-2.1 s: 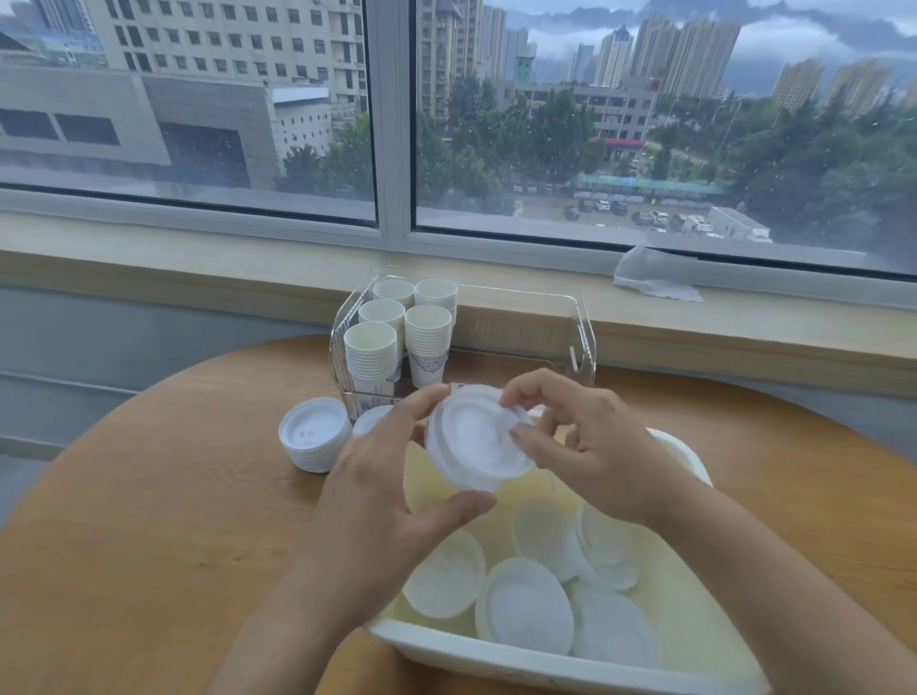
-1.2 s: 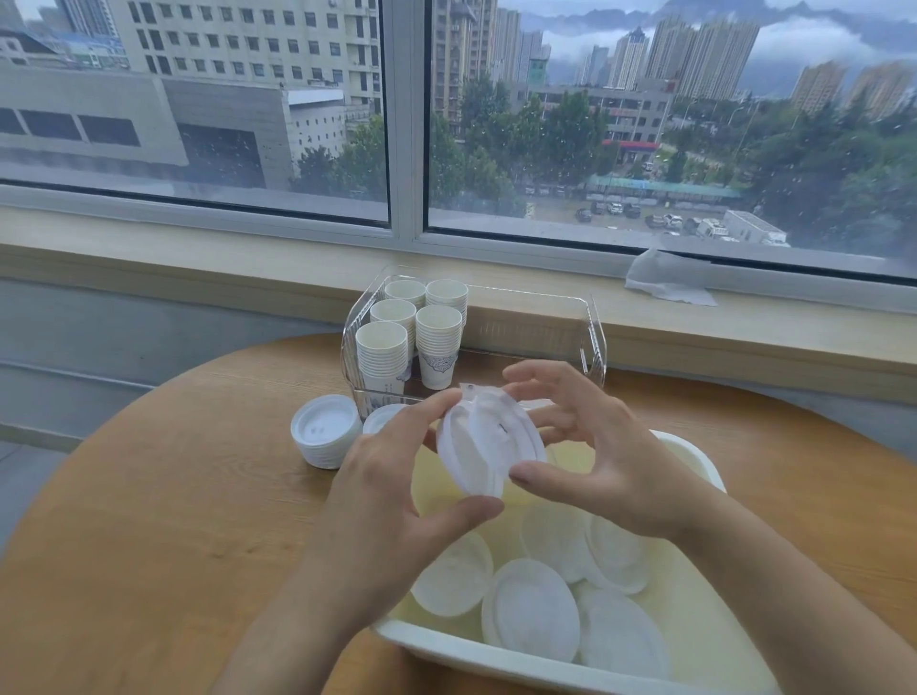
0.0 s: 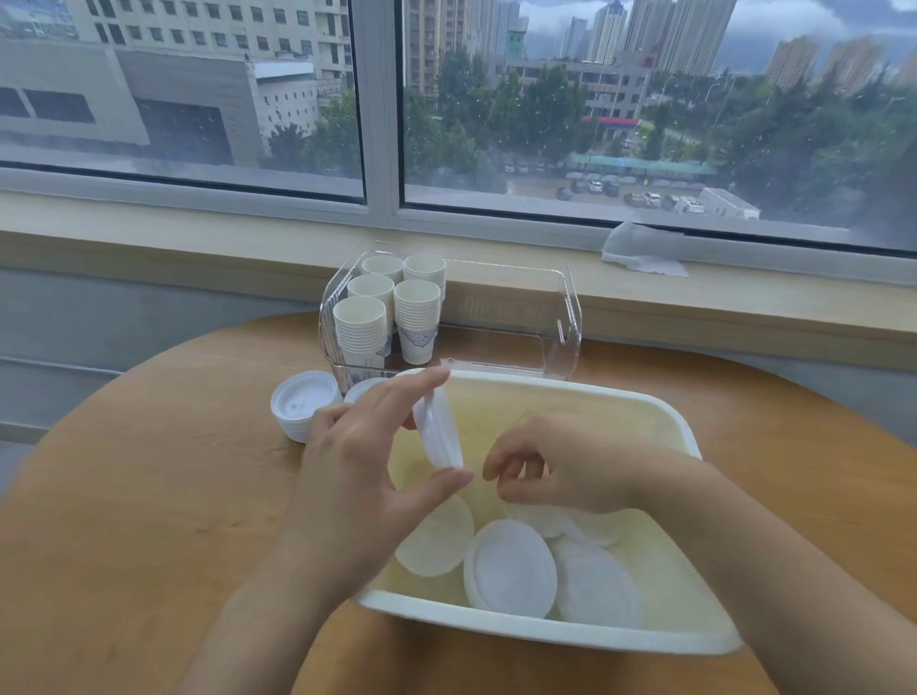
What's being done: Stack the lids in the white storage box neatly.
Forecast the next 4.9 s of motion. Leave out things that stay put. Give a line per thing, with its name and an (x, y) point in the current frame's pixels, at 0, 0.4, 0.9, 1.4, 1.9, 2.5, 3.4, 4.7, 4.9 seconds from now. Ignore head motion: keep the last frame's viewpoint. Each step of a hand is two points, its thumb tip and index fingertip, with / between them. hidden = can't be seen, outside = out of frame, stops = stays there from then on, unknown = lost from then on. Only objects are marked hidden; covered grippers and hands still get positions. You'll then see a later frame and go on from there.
stack of white plastic lids: (438, 427) (436, 430) (422, 443) (411, 443) (411, 448) (404, 454) (417, 459) (394, 445) (403, 444)
white plastic cup lid: (512, 570) (514, 566) (483, 546) (483, 570) (484, 538) (485, 501) (514, 509) (465, 427) (451, 421)
left hand: (473, 481)/(452, 378) (467, 488)/(447, 381) (461, 495)/(441, 391) (447, 500)/(429, 390) (442, 502)/(425, 397) (436, 508)/(423, 402) (446, 510)/(433, 405) (425, 501)/(407, 395) (439, 506)/(421, 392)
right hand: (503, 487)/(489, 479) (502, 513)/(496, 511) (487, 525)/(463, 468) (501, 605)/(424, 490) (490, 578)/(438, 474) (479, 550)/(456, 439) (489, 526)/(459, 469) (511, 451)/(523, 455) (493, 450)/(506, 460)

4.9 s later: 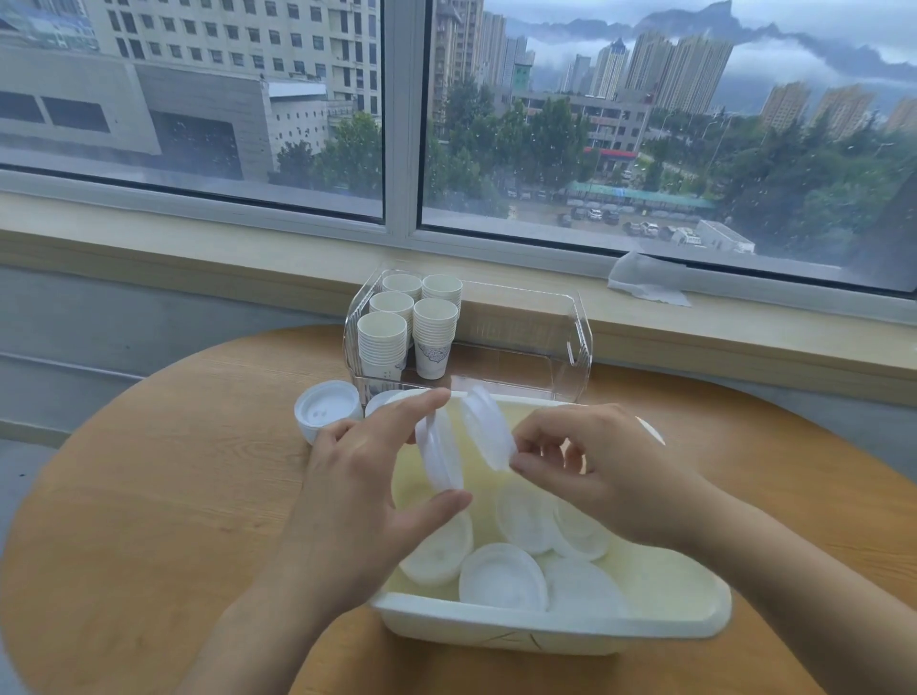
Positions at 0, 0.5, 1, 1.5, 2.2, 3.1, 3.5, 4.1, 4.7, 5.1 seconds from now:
stack of white plastic lids: (438, 450) (445, 447) (445, 446) (450, 445) (377, 427) (370, 427) (382, 428) (463, 446) (435, 440) (357, 430)
white plastic cup lid: (489, 428) (464, 444) (459, 443) (465, 439) hidden hidden hidden hidden hidden hidden
white plastic cup lid: (436, 547) (436, 547) (436, 547) (436, 547) (436, 547) (431, 535) (467, 445) (481, 441) hidden hidden
left hand: (470, 509)/(456, 402) (479, 506)/(454, 391) (475, 504)/(461, 393) (477, 512)/(464, 384) (416, 474)/(388, 369) (417, 476)/(379, 370) (433, 477)/(394, 362) (501, 511)/(487, 382) (479, 487)/(457, 376) (407, 475)/(363, 367)
right hand: (518, 460)/(530, 469) (480, 477)/(481, 487) (473, 477)/(474, 477) (468, 478)/(451, 384) (460, 557)/(427, 490) (430, 561)/(402, 490) (474, 472)/(457, 396) (500, 479)/(469, 386) (469, 469)/(450, 373) (446, 560)/(404, 483)

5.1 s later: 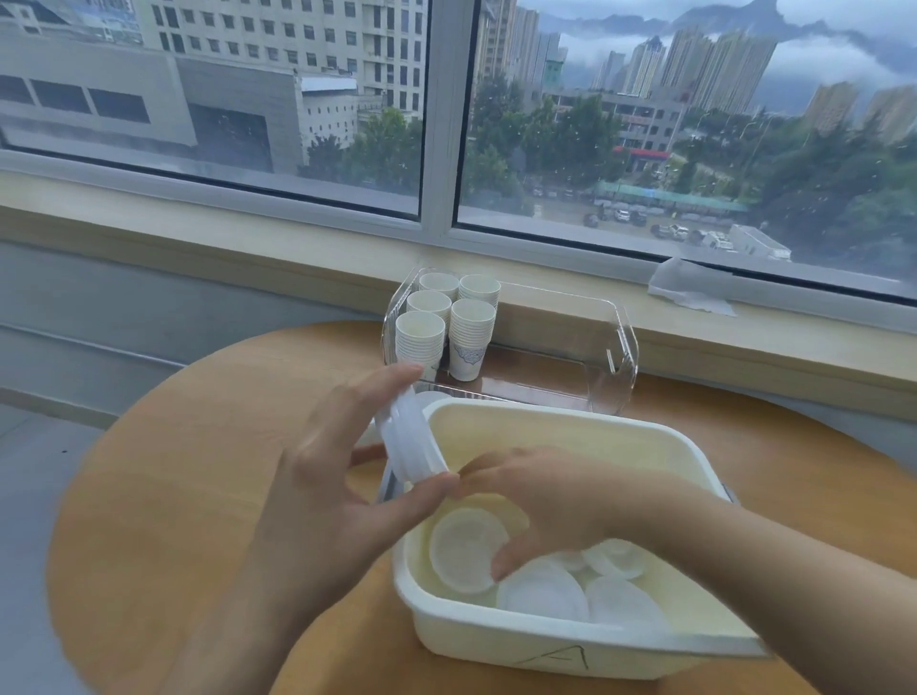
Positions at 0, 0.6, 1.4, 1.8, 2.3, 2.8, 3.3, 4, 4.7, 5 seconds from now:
stack of white plastic lids: (411, 437) (406, 441) (487, 458) (518, 460) (518, 464) (465, 453) (435, 447) (437, 444) (441, 435) (440, 434)
white plastic cup lid: (468, 547) (472, 538) (537, 434) (542, 458) hidden hidden hidden hidden hidden hidden
white plastic cup lid: hidden hidden (478, 526) (478, 526) (478, 526) (478, 526) (478, 526) (475, 518) (492, 519) (485, 507)
left hand: (461, 487)/(420, 372) (447, 493)/(416, 378) (529, 521)/(507, 393) (563, 546)/(541, 396) (568, 550)/(547, 401) (509, 507)/(495, 393) (476, 500)/(447, 386) (477, 497)/(454, 383) (479, 488)/(460, 376) (479, 487)/(461, 375)
right hand: (487, 573)/(443, 488) (466, 569)/(441, 496) (558, 481)/(535, 373) (556, 509)/(520, 393) (545, 517)/(517, 404) (505, 505)/(480, 387) (487, 577)/(441, 499) (473, 567)/(439, 499) (488, 567)/(478, 504) (485, 549)/(473, 494)

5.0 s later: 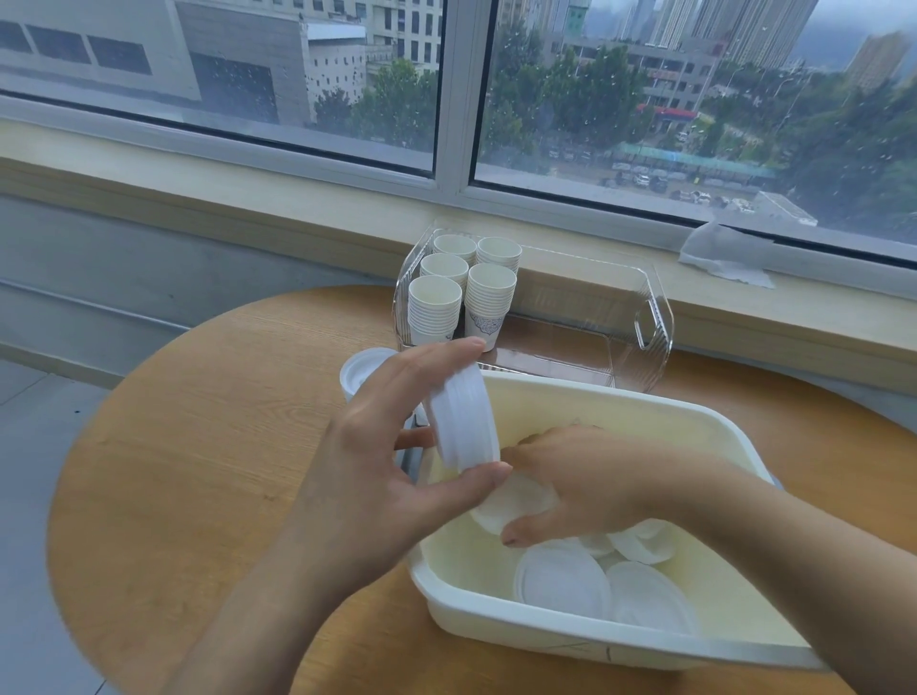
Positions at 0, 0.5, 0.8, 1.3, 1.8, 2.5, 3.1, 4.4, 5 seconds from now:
stack of white plastic lids: (461, 417) (529, 445) (587, 471) (601, 486) (533, 478) (530, 488) (491, 457) (333, 420) (339, 432)
white plastic cup lid: (513, 502) (632, 464) (794, 565) hidden hidden hidden hidden hidden hidden
white plastic cup lid: hidden (662, 534) (662, 534) (662, 534) (662, 534) (617, 467) (529, 443) hidden hidden
left hand: (504, 477)/(487, 351) (557, 512)/(554, 381) (620, 556)/(616, 401) (644, 592)/(642, 407) (562, 542)/(569, 402) (570, 559)/(571, 418) (542, 534)/(509, 385) (365, 459)/(328, 373) (363, 472)/(335, 389)
right hand: (503, 535)/(490, 475) (582, 497)/(564, 375) (617, 535)/(591, 395) (625, 551)/(594, 406) (617, 533)/(580, 421) (618, 427)/(611, 411) (523, 407)/(520, 415) (333, 433)/(332, 373) (363, 421)/(346, 386)

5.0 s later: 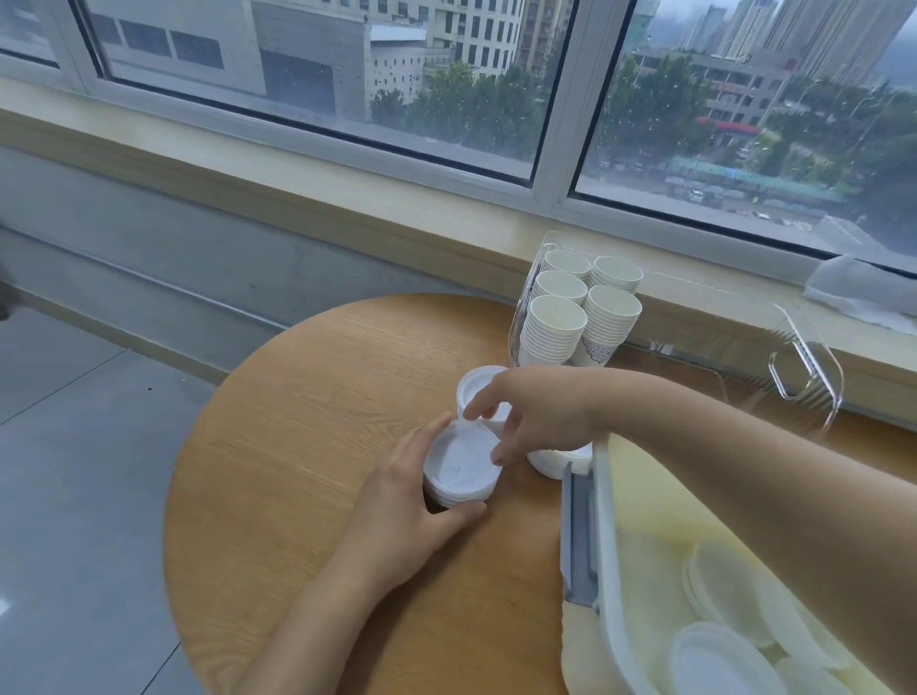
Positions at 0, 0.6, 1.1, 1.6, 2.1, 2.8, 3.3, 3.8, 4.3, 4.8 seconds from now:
stack of white plastic lids: (802, 620) (802, 620) (812, 622) (765, 558) (764, 562) (771, 539) (786, 560) (777, 590) (743, 535) (731, 527)
white plastic cup lid: hidden hidden hidden (804, 624) (804, 624) (804, 624) (804, 624) (804, 624) (804, 624) (722, 574)
left hand: (487, 511)/(453, 413) (673, 510)/(666, 428) (771, 587)/(782, 495) outside/(831, 499) (825, 674)/(818, 512) (797, 627)/(823, 480) (830, 669)/(823, 509) outside/(853, 538) (787, 622)/(814, 476) (769, 611)/(789, 465)
right hand: (488, 453)/(462, 410) (698, 493)/(687, 488) (813, 593)/(749, 564) (788, 504)/(773, 513) (765, 503)/(727, 516) (798, 546)/(733, 474) (835, 595)/(761, 482) (806, 642)/(754, 508) (784, 589)/(724, 472) (721, 581)/(665, 519)

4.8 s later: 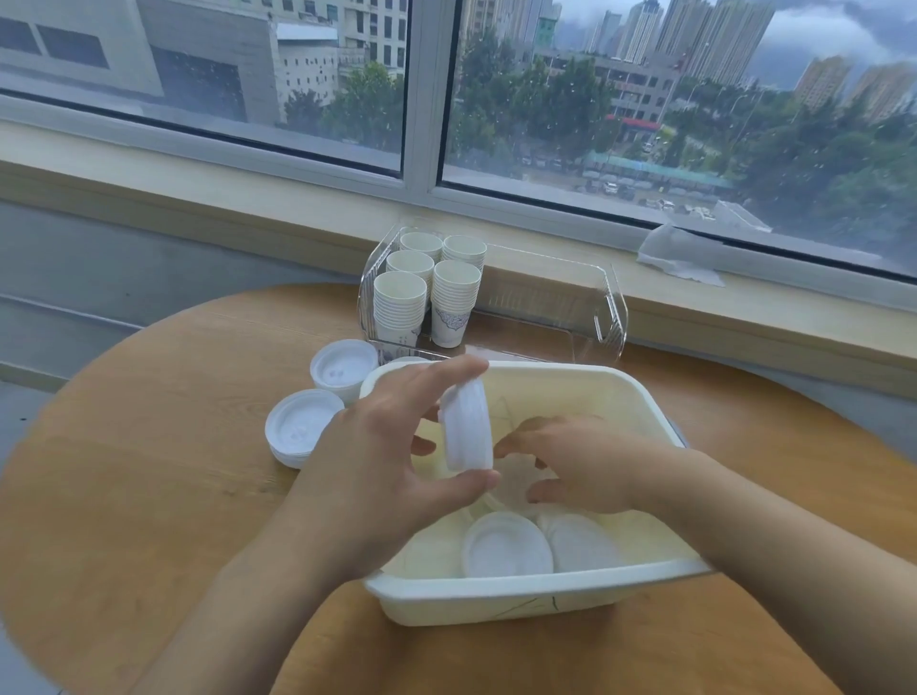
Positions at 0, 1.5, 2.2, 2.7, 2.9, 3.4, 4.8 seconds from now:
white plastic cup lid: (521, 483) (524, 427) (500, 425) hidden hidden hidden hidden
white plastic cup lid: hidden (524, 490) (524, 490) (524, 490) (524, 490) (525, 491) (506, 413)
left hand: (496, 484)/(496, 368) (505, 494)/(504, 372) (507, 503)/(512, 376) (500, 500)/(520, 390) (501, 504)/(511, 387) (499, 501)/(513, 386) (509, 490)/(496, 355)
right hand: (527, 490)/(488, 449) (545, 466)/(517, 362) (508, 465)/(491, 353) (507, 476)/(481, 371) (528, 501)/(483, 432) (551, 513)/(475, 460) (510, 471)/(501, 352)

